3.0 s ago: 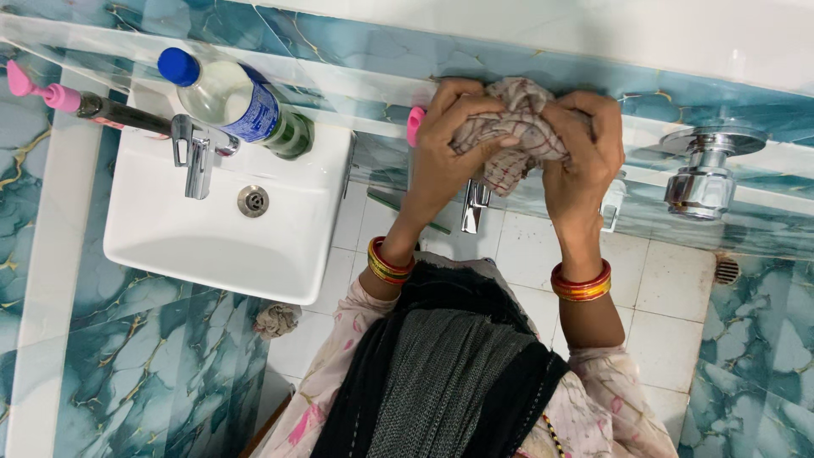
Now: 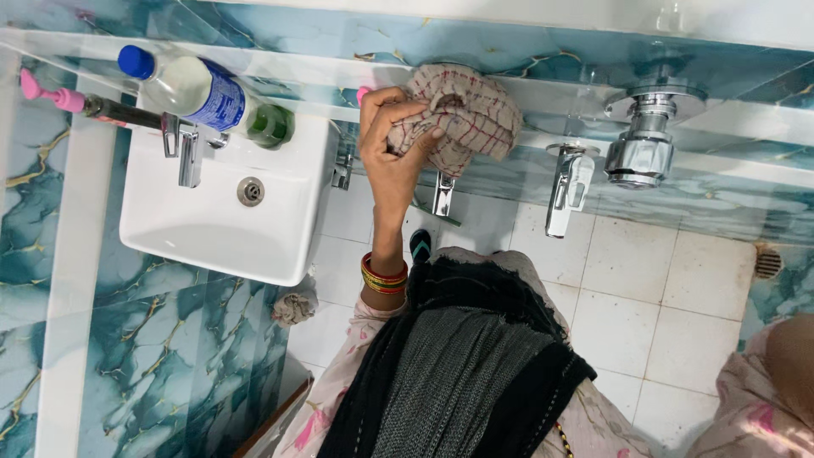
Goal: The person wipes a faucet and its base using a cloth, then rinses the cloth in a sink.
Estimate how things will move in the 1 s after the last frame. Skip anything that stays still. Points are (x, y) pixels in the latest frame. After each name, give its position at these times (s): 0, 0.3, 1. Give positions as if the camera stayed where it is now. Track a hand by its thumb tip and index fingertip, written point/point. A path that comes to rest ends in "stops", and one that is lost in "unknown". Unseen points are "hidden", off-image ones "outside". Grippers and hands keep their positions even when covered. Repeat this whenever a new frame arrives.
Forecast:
left hand: (440, 134)/(422, 109) (439, 131)/(420, 105) (433, 117)/(420, 65)

